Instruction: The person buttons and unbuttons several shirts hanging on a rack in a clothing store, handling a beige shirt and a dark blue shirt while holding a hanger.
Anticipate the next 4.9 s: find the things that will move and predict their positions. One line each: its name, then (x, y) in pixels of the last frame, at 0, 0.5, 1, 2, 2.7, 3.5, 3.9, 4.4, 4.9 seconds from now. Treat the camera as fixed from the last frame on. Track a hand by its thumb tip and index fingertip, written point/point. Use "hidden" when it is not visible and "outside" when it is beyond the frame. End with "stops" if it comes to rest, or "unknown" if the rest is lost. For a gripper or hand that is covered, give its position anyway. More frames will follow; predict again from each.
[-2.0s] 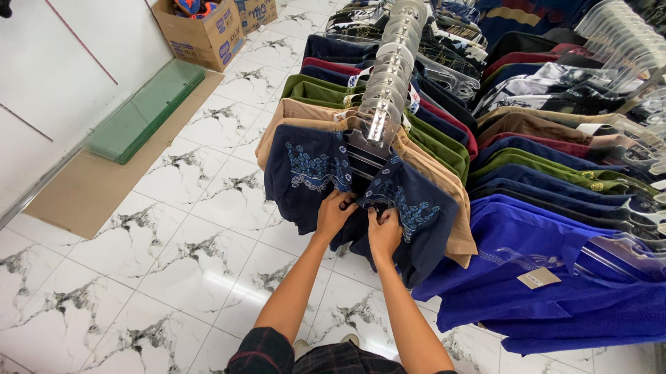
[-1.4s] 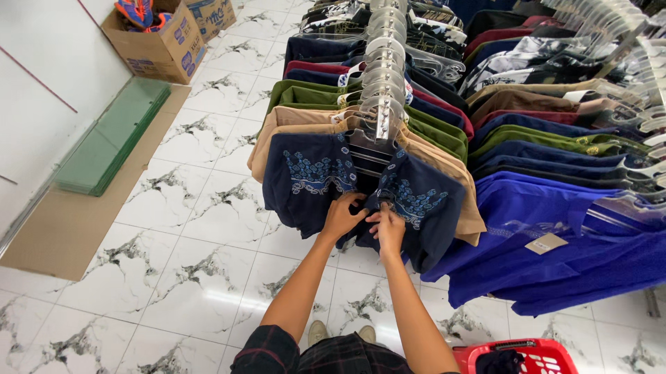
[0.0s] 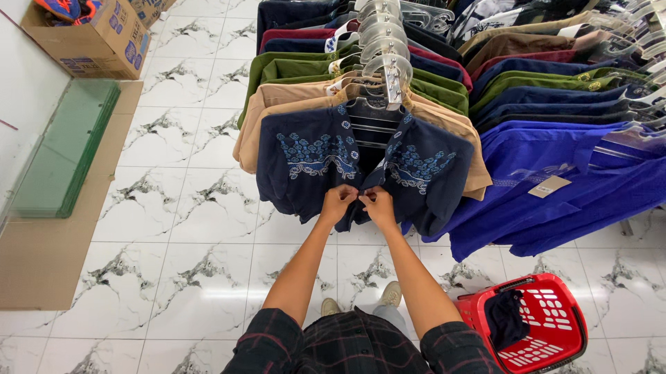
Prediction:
left hand: (357, 194)/(358, 190) (354, 196)/(356, 193) (355, 198)/(358, 197) (362, 202)/(359, 193) (354, 196)/(353, 193) (352, 195)/(355, 193) (354, 183)/(347, 183) (348, 184)/(348, 181) (351, 190)/(349, 190)
right hand: (360, 195)/(362, 193) (362, 196)/(364, 193) (364, 198)/(370, 194) (364, 198)/(361, 194) (355, 220)/(349, 218) (359, 195)/(362, 196) (365, 193)/(364, 194) (363, 194)/(361, 196) (360, 197)/(358, 199)

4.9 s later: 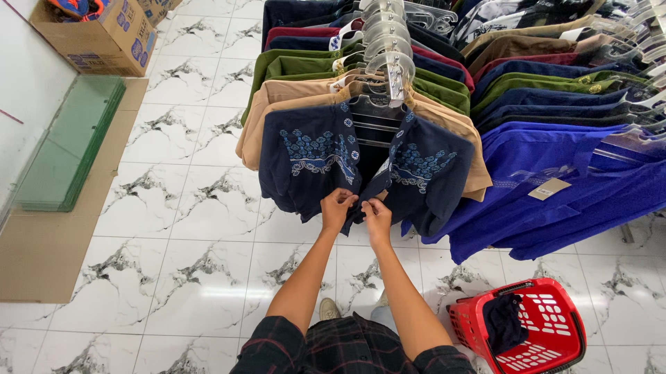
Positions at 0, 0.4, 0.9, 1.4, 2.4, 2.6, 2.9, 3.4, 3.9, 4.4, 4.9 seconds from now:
left hand: (356, 194)/(353, 194) (358, 200)/(358, 195) (357, 199)/(357, 194) (356, 197)/(357, 194) (357, 200)/(357, 197) (356, 199)/(357, 198) (356, 197)/(356, 193) (363, 176)/(359, 173) (361, 180)/(359, 178) (362, 181)/(364, 176) (363, 184)/(363, 174)
right hand: (364, 202)/(362, 203) (362, 202)/(361, 202) (363, 206)/(362, 200) (364, 207)/(360, 199) (360, 198)/(360, 195) (362, 189)/(370, 186) (370, 186)/(372, 186) (371, 187)/(370, 188) (370, 186)/(370, 186) (367, 185)/(366, 184) (367, 192)/(364, 181)

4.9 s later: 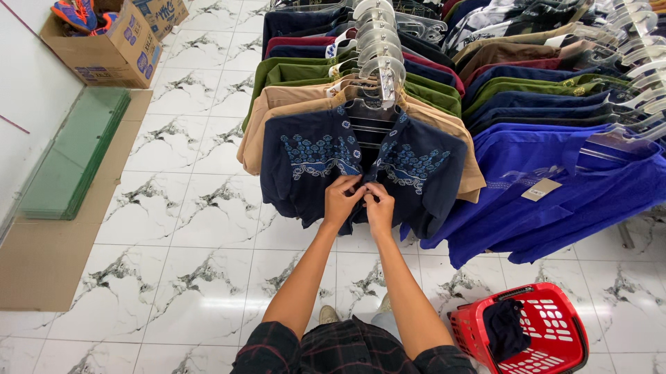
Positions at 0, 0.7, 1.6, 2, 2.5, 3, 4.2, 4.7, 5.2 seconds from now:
left hand: (362, 186)/(362, 175) (356, 180)/(360, 178) (361, 182)/(361, 179) (361, 183)/(362, 179) (366, 186)/(364, 175) (355, 180)/(360, 179) (358, 179)/(354, 179) (359, 165)/(360, 161) (359, 167)/(361, 166)
right hand: (366, 193)/(363, 182) (362, 184)/(364, 181) (366, 185)/(367, 182) (366, 186)/(366, 183) (369, 190)/(365, 184) (363, 185)/(366, 182) (362, 175)/(378, 172) (369, 172)/(371, 166) (366, 169)/(367, 164)

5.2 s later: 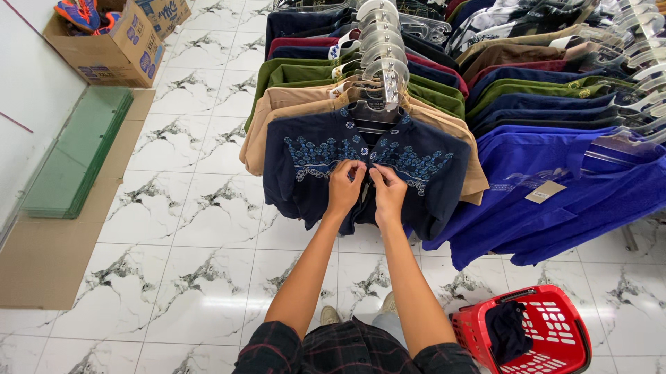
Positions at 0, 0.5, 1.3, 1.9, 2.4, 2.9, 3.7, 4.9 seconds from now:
left hand: (362, 167)/(364, 167) (363, 165)/(363, 165) (366, 167)/(363, 163) (362, 166)/(363, 165) (364, 167)/(365, 167) (363, 168)/(361, 166) (346, 160)/(341, 157) (275, 119)/(268, 141)
right hand: (369, 170)/(370, 164) (371, 171)/(370, 163) (372, 175)/(370, 164) (366, 171)/(368, 167) (371, 164)/(370, 165) (370, 166)/(369, 163) (382, 165)/(381, 160) (449, 131)/(447, 141)

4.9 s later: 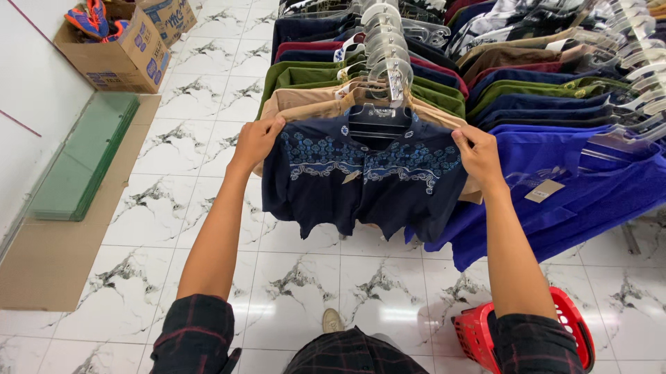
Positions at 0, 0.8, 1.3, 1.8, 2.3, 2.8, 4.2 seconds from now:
left hand: (282, 117)/(275, 138) (400, 163)/(403, 150) (476, 190)/(474, 177) (472, 184)/(469, 173) (468, 173)/(461, 166) (469, 180)/(480, 169) (278, 139)/(270, 150)
right hand: (451, 128)/(449, 138) (458, 176)/(468, 169) (473, 212)/(479, 212) (511, 254)/(512, 249) (563, 284)/(563, 286) (587, 304)/(587, 308) (279, 147)/(279, 134)

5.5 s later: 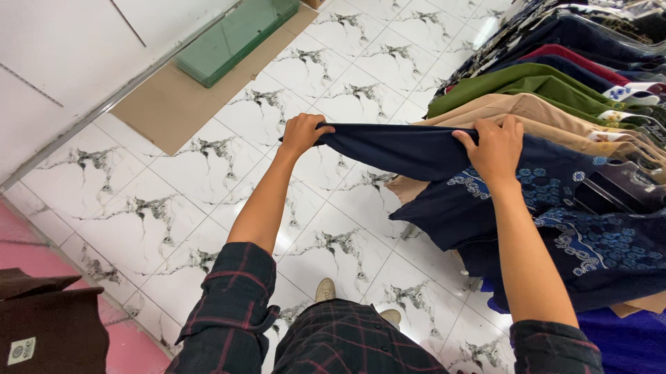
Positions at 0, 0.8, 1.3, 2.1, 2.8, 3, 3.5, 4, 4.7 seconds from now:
dark blue embroidered shirt: (541, 213) (540, 225) (517, 218) (514, 203) (522, 201) (527, 199) (522, 201) (511, 195) (496, 194)
left hand: (334, 132)/(324, 131) (372, 233)/(360, 234) (440, 186)/(432, 174) (433, 176)/(417, 167) (429, 180)/(421, 175) (433, 186)/(423, 181) (422, 198)/(415, 190) (407, 210)/(399, 198) (391, 205)/(389, 201)
right hand: (456, 136)/(477, 130) (504, 247)/(504, 241) (563, 287)/(584, 295) (547, 268)/(549, 271) (546, 277)/(550, 277) (544, 275)/(549, 275) (517, 275)/(522, 275) (490, 276)/(497, 276) (482, 277)/(489, 275)

